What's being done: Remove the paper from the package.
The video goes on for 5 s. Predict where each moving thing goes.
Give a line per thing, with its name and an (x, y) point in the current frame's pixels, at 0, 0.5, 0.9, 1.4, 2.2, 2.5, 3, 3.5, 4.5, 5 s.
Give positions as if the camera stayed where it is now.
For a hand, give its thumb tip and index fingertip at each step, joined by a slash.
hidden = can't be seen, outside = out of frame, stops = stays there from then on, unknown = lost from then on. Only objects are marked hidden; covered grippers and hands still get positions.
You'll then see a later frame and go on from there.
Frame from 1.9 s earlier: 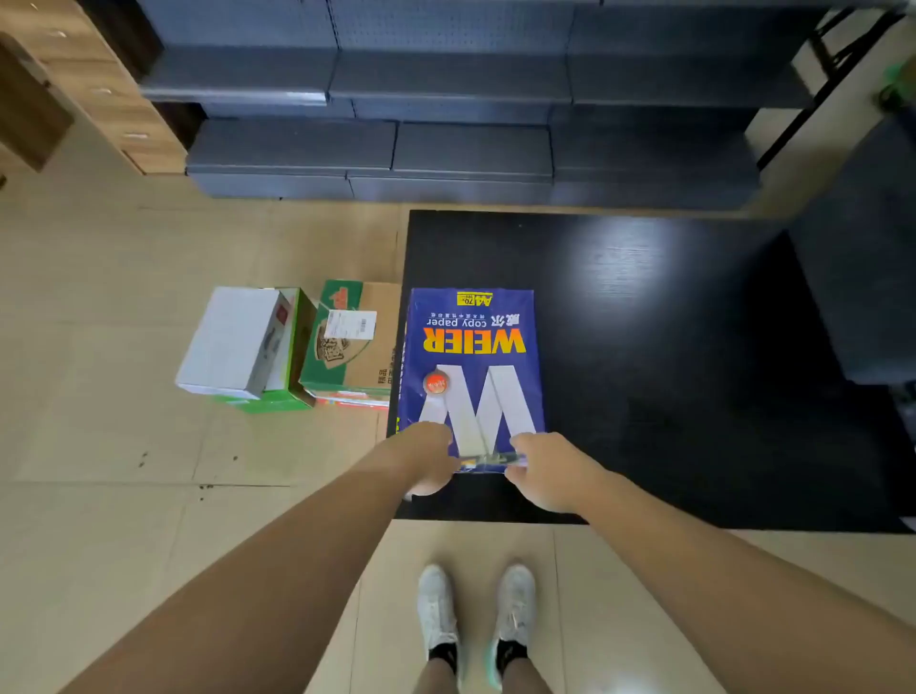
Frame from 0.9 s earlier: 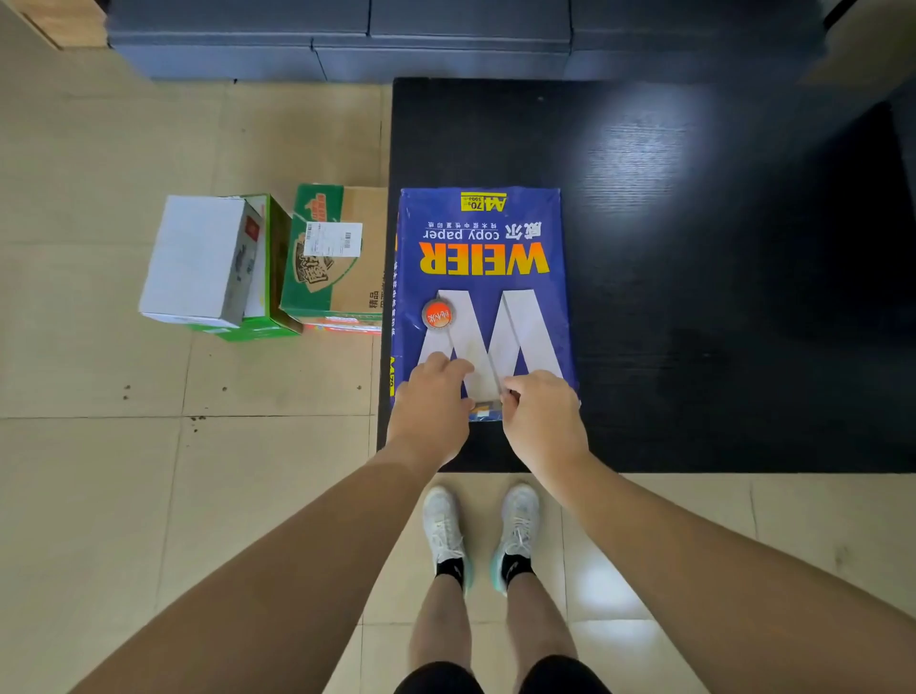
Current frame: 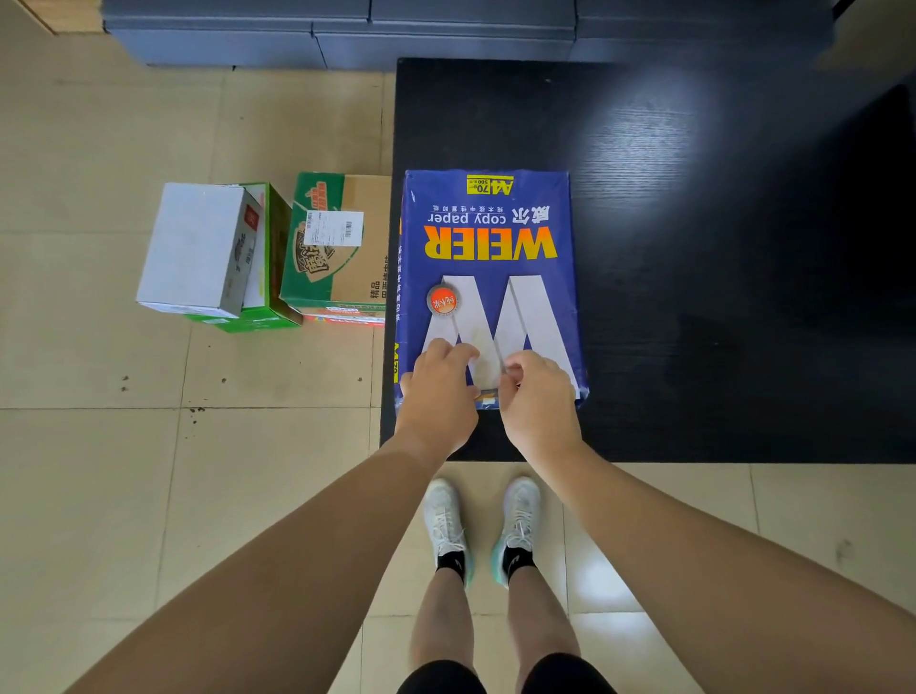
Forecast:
stack of white paper: hidden hidden hidden (527, 414) (527, 414) (527, 414) (527, 414) (536, 409) (501, 436) (498, 448)
left hand: (471, 389)/(474, 353) (469, 401)/(475, 361) (482, 420)/(486, 421) (481, 451)/(481, 478) (480, 447)/(478, 432) (483, 443)/(488, 434) (489, 442)/(485, 429) (496, 452)/(483, 445) (438, 440)/(429, 465) (447, 456)/(447, 480)
right hand: (509, 372)/(507, 374) (514, 388)/(505, 395) (518, 430)/(511, 440) (523, 453)/(513, 462) (587, 411)/(576, 423) (583, 402)/(574, 413) (585, 399)/(574, 411) (583, 424)/(577, 427) (572, 452)/(571, 458) (569, 440)/(561, 459)

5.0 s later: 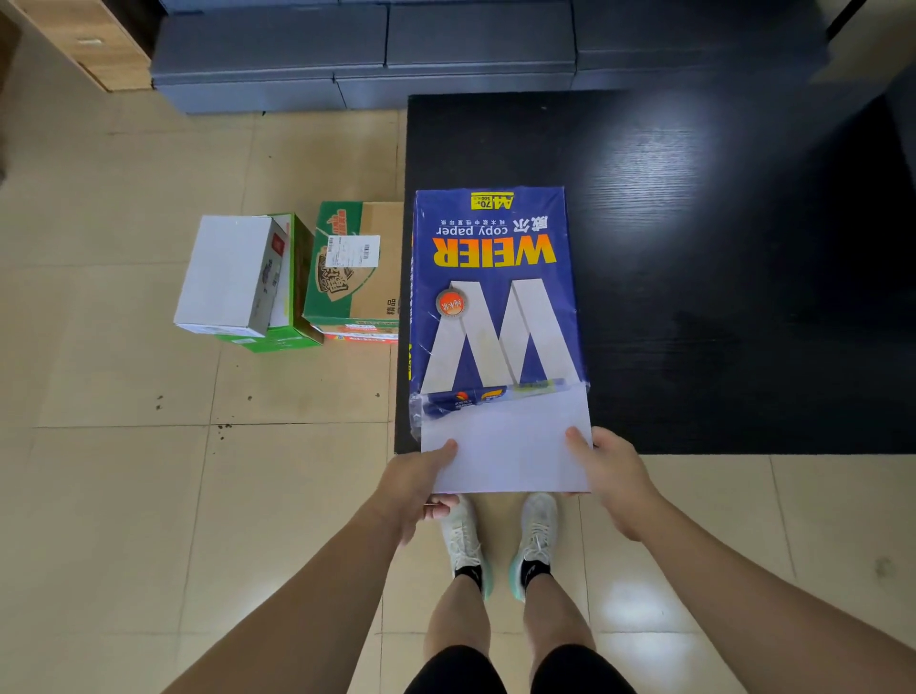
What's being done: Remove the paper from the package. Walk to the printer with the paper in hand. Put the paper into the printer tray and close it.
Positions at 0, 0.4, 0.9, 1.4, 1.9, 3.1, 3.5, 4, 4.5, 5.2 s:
stack of white paper: (505, 442) (508, 443) (514, 480) (539, 583) outside hidden hidden outside outside outside
left hand: (456, 447)/(456, 470) (464, 451)/(464, 446) (468, 548)/(465, 539) outside outside unknown
right hand: (571, 430)/(564, 449) (564, 436)/(558, 434) (581, 529)/(572, 522) outside outside unknown

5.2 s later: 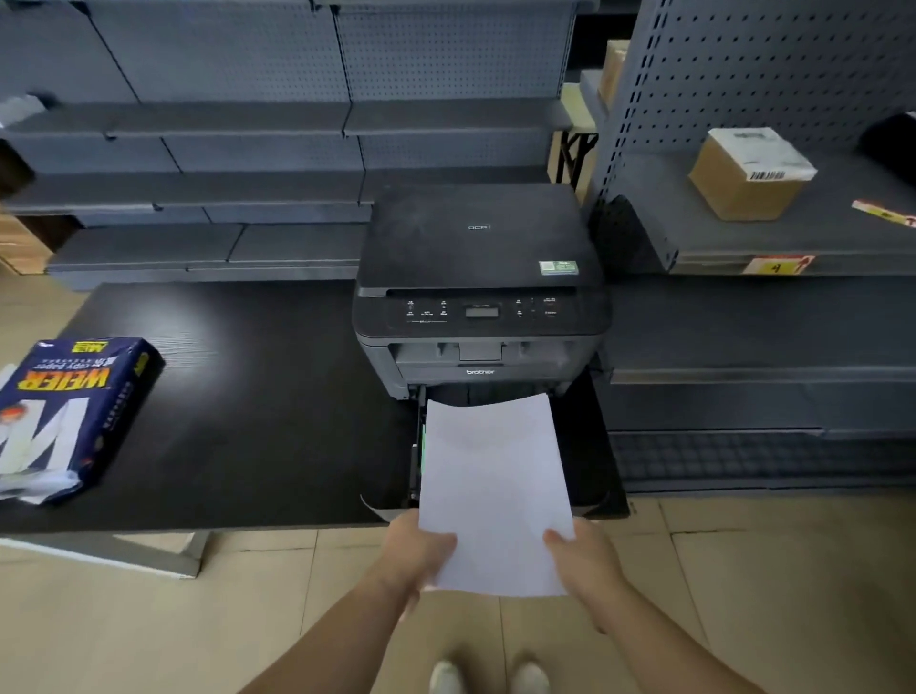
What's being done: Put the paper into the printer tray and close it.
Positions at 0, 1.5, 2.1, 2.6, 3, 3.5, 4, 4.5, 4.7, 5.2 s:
stack of white paper: (494, 494) (485, 441) stops
left hand: (448, 542)/(456, 523) (450, 460)/(449, 451) (456, 458)/(451, 453) (451, 442)/(445, 437) (452, 448)/(445, 447) (428, 460)/(429, 450) (413, 447)/(416, 435) (421, 450)/(421, 447) stops
right hand: (551, 533)/(546, 525) (530, 450)/(528, 450) (531, 449)/(529, 450) (527, 438)/(524, 438) (521, 434)/(531, 444) (541, 453)/(532, 454) (555, 441)/(557, 443) (548, 446)/(551, 457) stops

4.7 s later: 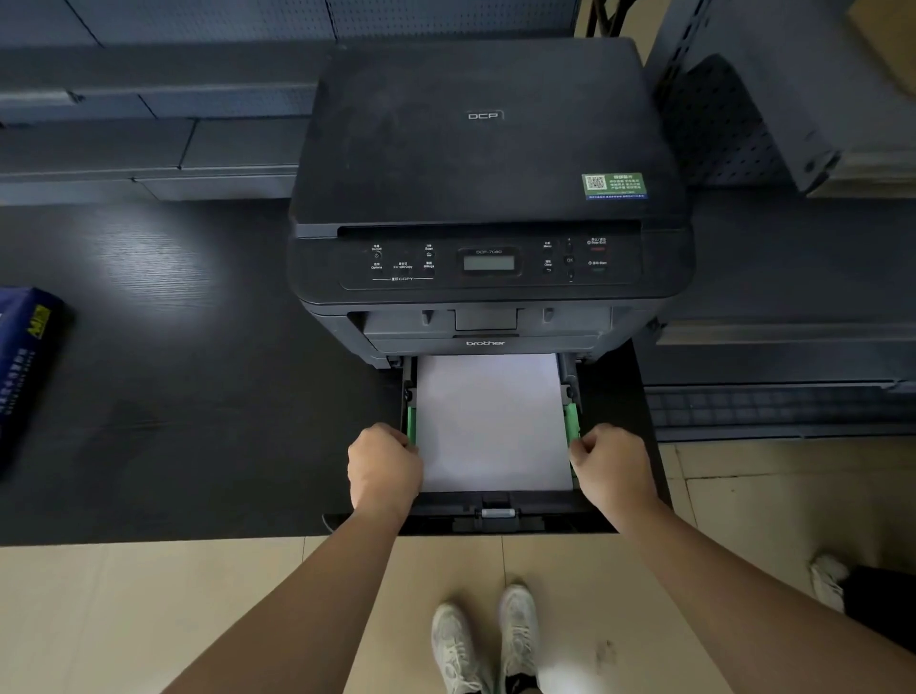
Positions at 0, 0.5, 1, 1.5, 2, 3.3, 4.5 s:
black printer paper tray: (492, 448) (492, 448) (492, 448) (492, 448) (492, 448) (492, 448) (483, 374)
left hand: (404, 450)/(407, 443) (403, 449)/(412, 448) (402, 449)/(414, 448) (400, 461)/(406, 474) (398, 460)/(401, 473) (385, 489)/(343, 452) (403, 375)/(370, 363)
right hand: (577, 444)/(581, 458) (575, 444)/(579, 458) (576, 442)/(581, 455) (578, 449)/(583, 463) (574, 446)/(577, 457) (621, 483)/(648, 443) (572, 375)/(588, 374)

